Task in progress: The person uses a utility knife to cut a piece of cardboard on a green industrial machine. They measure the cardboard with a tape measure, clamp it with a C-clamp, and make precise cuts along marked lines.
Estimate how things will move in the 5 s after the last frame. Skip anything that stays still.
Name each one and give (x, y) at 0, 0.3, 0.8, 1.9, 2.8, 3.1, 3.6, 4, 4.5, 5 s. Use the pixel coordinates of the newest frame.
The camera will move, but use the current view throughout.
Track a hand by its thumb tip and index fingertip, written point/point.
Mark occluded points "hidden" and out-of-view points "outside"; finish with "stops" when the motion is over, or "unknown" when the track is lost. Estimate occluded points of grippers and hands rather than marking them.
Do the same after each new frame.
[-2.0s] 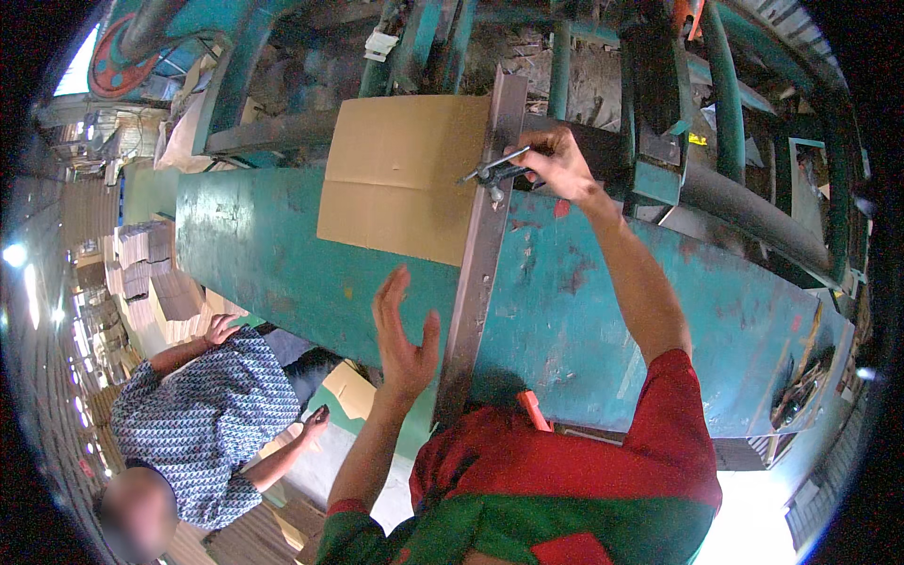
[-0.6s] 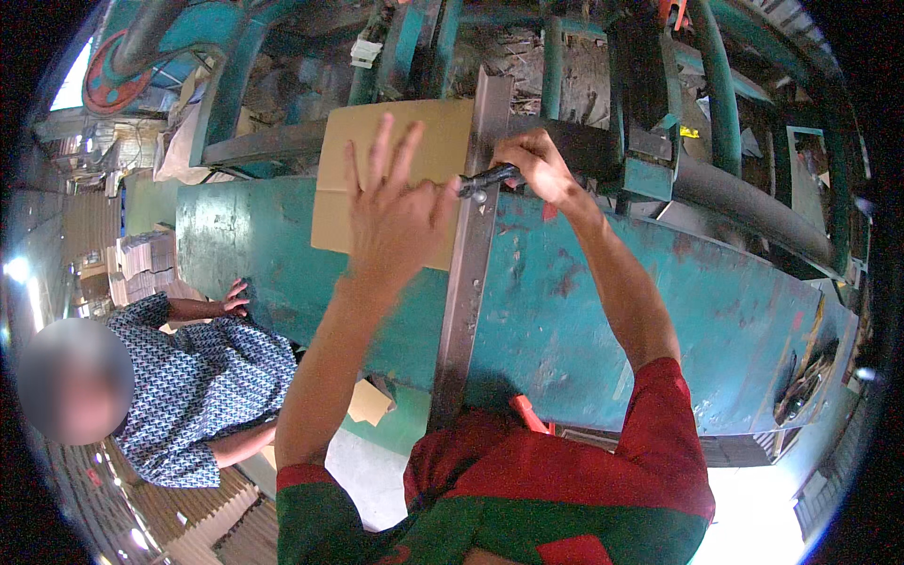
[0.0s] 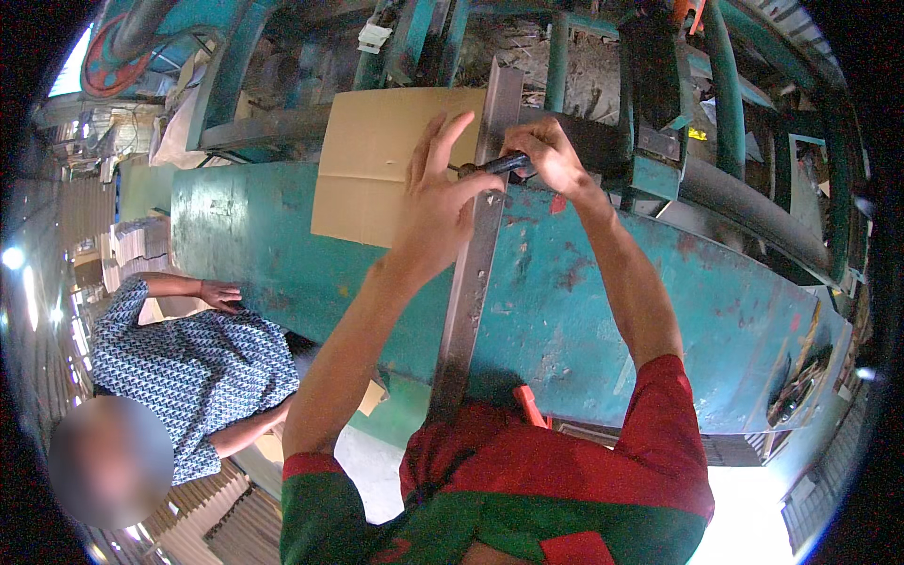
small dark metal C-clamp: (503, 165) (502, 159) (490, 145) (457, 186) (505, 152) (516, 155) (540, 140) (554, 147) (623, 219) (633, 235)
left hand: (483, 190)/(489, 184) (500, 175)/(482, 152) (448, 175)/(459, 135) (366, 327)/(362, 316) (408, 449)/(412, 448) (403, 445)/(406, 444) (408, 445)/(409, 442) (398, 446)/(398, 442) (359, 402)/(359, 395) (329, 346)/(332, 337)
right hand: (509, 143)/(508, 162) (510, 134)/(508, 154) (501, 124)/(502, 142) (440, 192)/(459, 157) (478, 142)/(529, 132) (477, 146)/(518, 115) (507, 118)/(544, 104) (532, 136)/(560, 109) (605, 205)/(637, 198) (621, 222)/(659, 225)

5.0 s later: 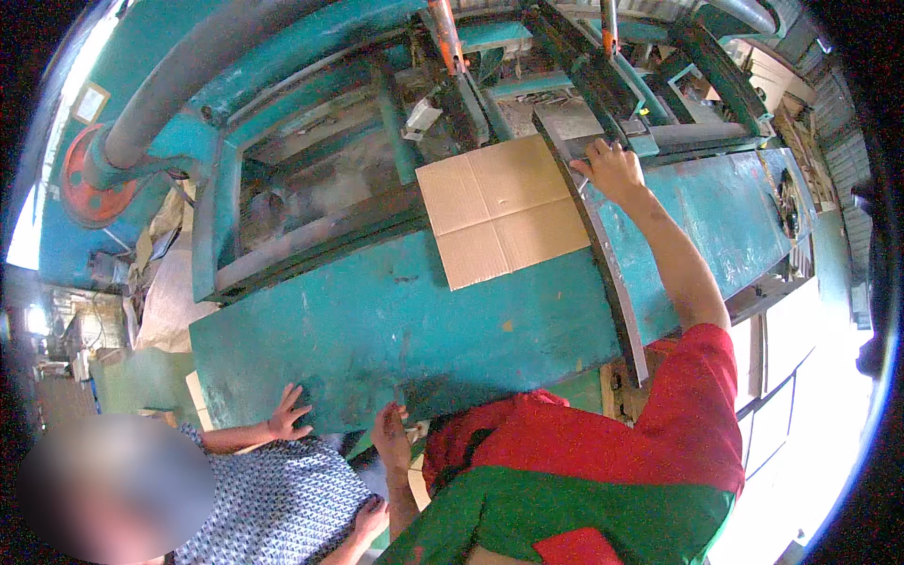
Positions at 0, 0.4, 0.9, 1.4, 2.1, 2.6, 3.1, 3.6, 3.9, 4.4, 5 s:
small dark metal C-clamp: (585, 168) (584, 167) (592, 166) (595, 167) (594, 160) (608, 159) (631, 163) (588, 171) stops
large orange C-clamp: (661, 346) (661, 346) (661, 346) (661, 346) (661, 346) (661, 346) (661, 346) (661, 346) (661, 346) (679, 325) (682, 326)
left hand: (395, 412)/(395, 405) (376, 370)/(378, 360) (382, 364)/(384, 357) (392, 371)/(393, 363) (387, 360)/(391, 352) (356, 329)/(362, 323) (340, 328)/(346, 324) (352, 342)/(356, 337) (434, 387)/(437, 377) (528, 441)/(523, 429) (596, 449)/(593, 437)
right hand: (573, 165)/(596, 156) (575, 172)/(582, 158) (586, 172)/(597, 153) (584, 168)/(605, 154) (585, 150)/(612, 162) (612, 145)/(636, 157) (635, 140)/(668, 166) (612, 174)/(626, 188) (672, 275)/(690, 264) (650, 330)/(677, 290) (650, 329)/(674, 284)

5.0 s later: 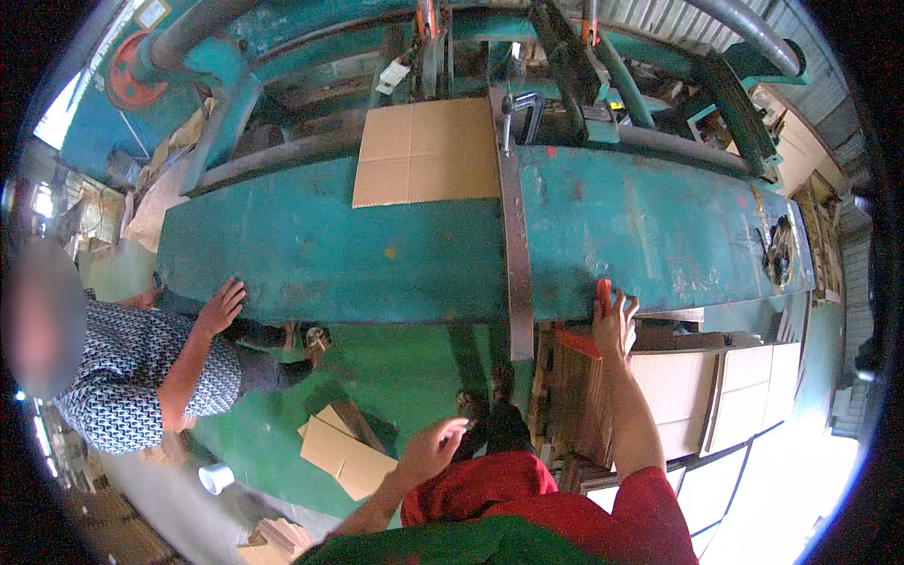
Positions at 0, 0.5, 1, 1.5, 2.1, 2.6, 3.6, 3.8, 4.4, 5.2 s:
large orange C-clamp: (600, 319) (593, 296) (595, 298) (593, 327) (609, 326) (615, 329) (599, 309) (599, 310) (598, 325) (598, 326)
left hand: (462, 434)/(464, 420) (522, 380)/(523, 373) (567, 310)/(567, 303) (566, 275)/(567, 267) (555, 279)/(560, 269) (559, 289)/(558, 276) (533, 282)/(537, 269) (535, 283)/(536, 270) (548, 293)/(548, 277) (543, 287)/(546, 274)
right hand: (574, 326)/(614, 284) (586, 304)/(614, 285) (584, 286)/(612, 284) (620, 283)/(629, 282) (580, 314)/(583, 309) (559, 331)/(563, 332) (541, 314)/(545, 314) (539, 313)/(543, 313) (546, 329)/(548, 328) (546, 329)/(549, 328)

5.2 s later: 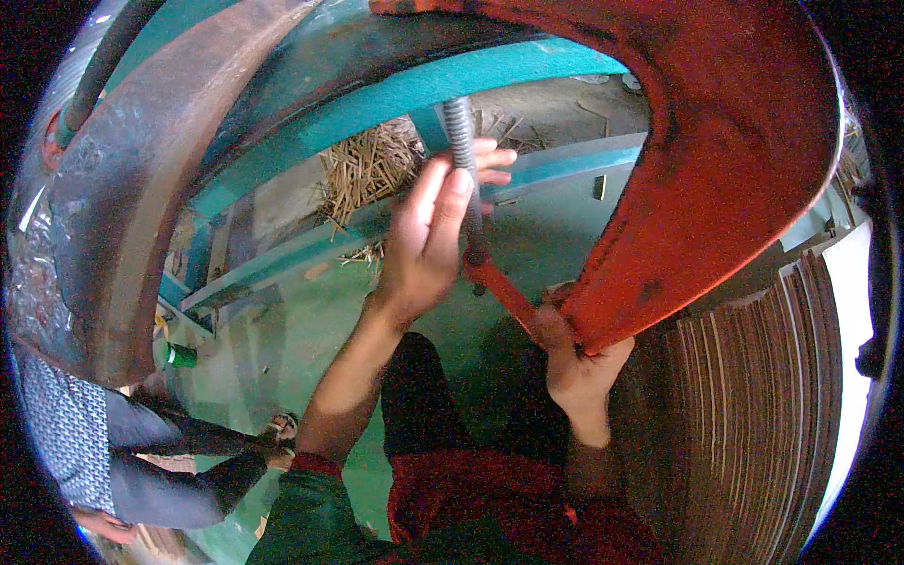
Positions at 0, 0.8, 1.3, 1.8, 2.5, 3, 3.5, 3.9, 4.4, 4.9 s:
large orange C-clamp: (734, 141) (740, 122) (751, 115) (732, 163) (735, 155) (709, 140) (753, 125) (779, 142) (784, 135) (809, 186)
left hand: (470, 170)/(473, 146) (460, 188)/(442, 160) (458, 200)/(434, 157) (453, 209)/(440, 159) (462, 232)/(457, 203) (454, 224)/(459, 190) (458, 226)/(460, 190) (458, 231)/(449, 194) (460, 226)/(438, 204) (487, 234)/(465, 200)
right hand: (547, 312)/(553, 305) (542, 308)/(545, 303) (543, 308)/(550, 305) (542, 310)/(551, 306) (535, 319)/(549, 311) (536, 320)/(538, 319) (544, 319)/(548, 322) (547, 324)/(562, 318) (537, 344)/(536, 343) (548, 337)/(559, 331)

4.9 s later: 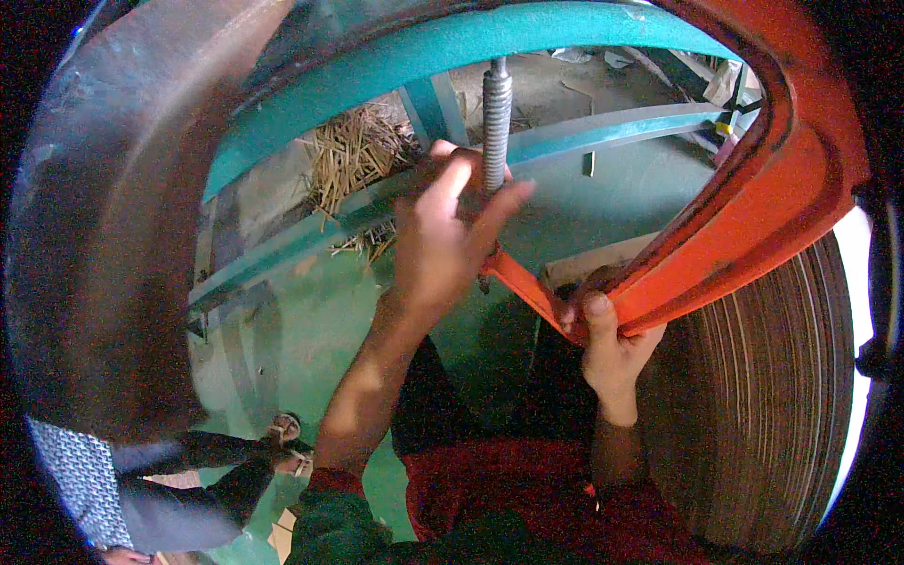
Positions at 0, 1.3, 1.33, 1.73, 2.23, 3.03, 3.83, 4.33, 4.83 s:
large orange C-clamp: (805, 148) (617, 98) (617, 96) (523, 94) (568, 87) (641, 92) (700, 75) (706, 91) (507, 119)
left hand: (523, 196)/(496, 166) (415, 164)/(413, 150) (412, 165)/(410, 149) (388, 176)/(394, 176) (381, 191)/(387, 175) (399, 187)/(374, 166) (445, 262)/(431, 248) (437, 260)/(428, 237) (416, 274)/(417, 257)
right hand: (590, 292)/(595, 288) (487, 241)/(491, 248) (484, 241)/(488, 248) (455, 250)/(471, 237) (452, 254)/(463, 239) (463, 257)/(471, 264) (487, 254)/(500, 246) (482, 257)/(493, 251) (430, 280)/(445, 263)

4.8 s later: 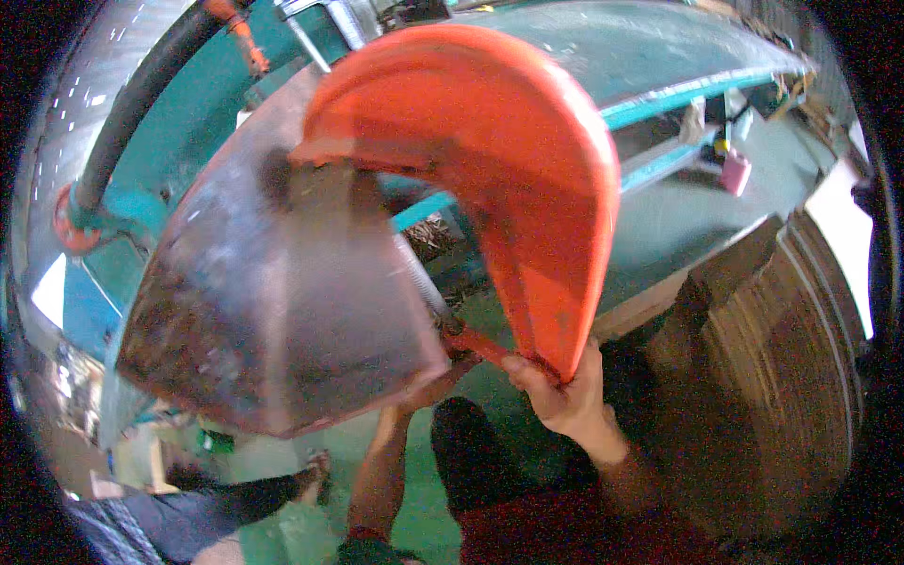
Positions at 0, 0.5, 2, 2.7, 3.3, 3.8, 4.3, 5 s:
large orange C-clamp: (544, 191) (430, 208) (460, 209) (475, 185) (474, 188) (471, 186) (480, 183) (480, 186)
left hand: (471, 362)/(470, 345) (472, 363)/(471, 348) (464, 394)/(458, 364) (451, 334)/(475, 321) (414, 346)/(429, 339) (457, 372)/(474, 360) (409, 343)/(430, 333) (422, 345)/(451, 328)
right hand: (500, 369)/(512, 348) (494, 374)/(512, 357) (500, 388)/(520, 367) (470, 341)/(487, 324) (474, 352)/(492, 338) (478, 351)/(494, 335) (473, 353)/(486, 338) (471, 358)/(483, 344)

